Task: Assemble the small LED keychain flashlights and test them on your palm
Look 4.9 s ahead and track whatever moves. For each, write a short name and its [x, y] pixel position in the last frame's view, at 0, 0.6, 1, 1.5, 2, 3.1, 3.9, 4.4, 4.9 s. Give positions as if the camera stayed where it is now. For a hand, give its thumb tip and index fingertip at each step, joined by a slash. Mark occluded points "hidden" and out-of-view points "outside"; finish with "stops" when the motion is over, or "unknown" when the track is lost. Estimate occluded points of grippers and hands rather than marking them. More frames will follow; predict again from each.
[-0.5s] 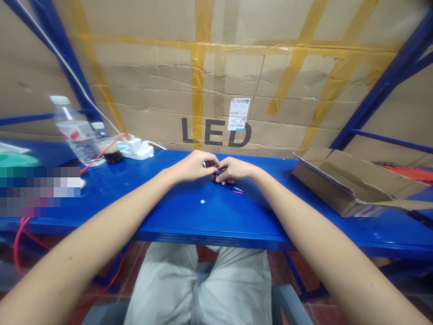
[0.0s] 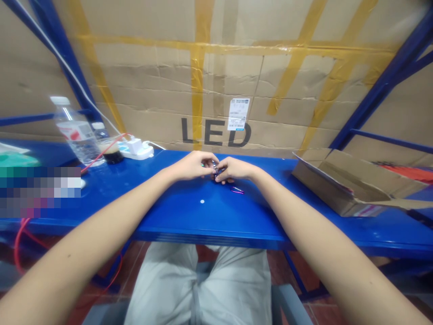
small purple keychain flashlight body: [215, 170] [206, 159] [209, 157] [210, 158] [213, 158] [211, 160] [211, 160] [215, 163] [217, 161]
small silver-white flashlight insert: hidden [224, 165] [219, 152] [215, 156] [217, 157] [218, 160] stops
left hand: [214, 172]/[219, 168] [210, 151]/[212, 150] [213, 156]/[214, 156] [214, 160]/[213, 160] [212, 156]/[213, 162] [216, 161]/[215, 162] [217, 160]/[219, 158] [218, 162]/[220, 164] [216, 160]/[218, 161]
right hand: [216, 182]/[214, 179] [227, 168]/[221, 167] [221, 154]/[221, 155] [216, 157]/[217, 157] [218, 158]/[219, 166] [217, 162]/[223, 168] stops

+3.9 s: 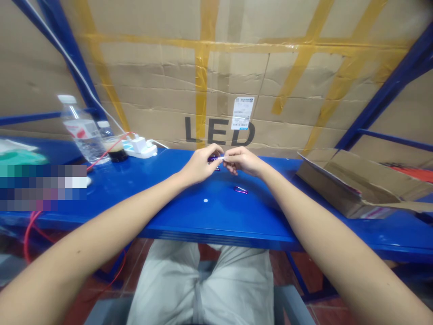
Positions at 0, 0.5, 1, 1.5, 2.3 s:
left hand: [221, 159]/[223, 157] [221, 161]/[223, 163] [220, 159]/[222, 160] [219, 162]/[217, 168] [220, 164]/[221, 167]

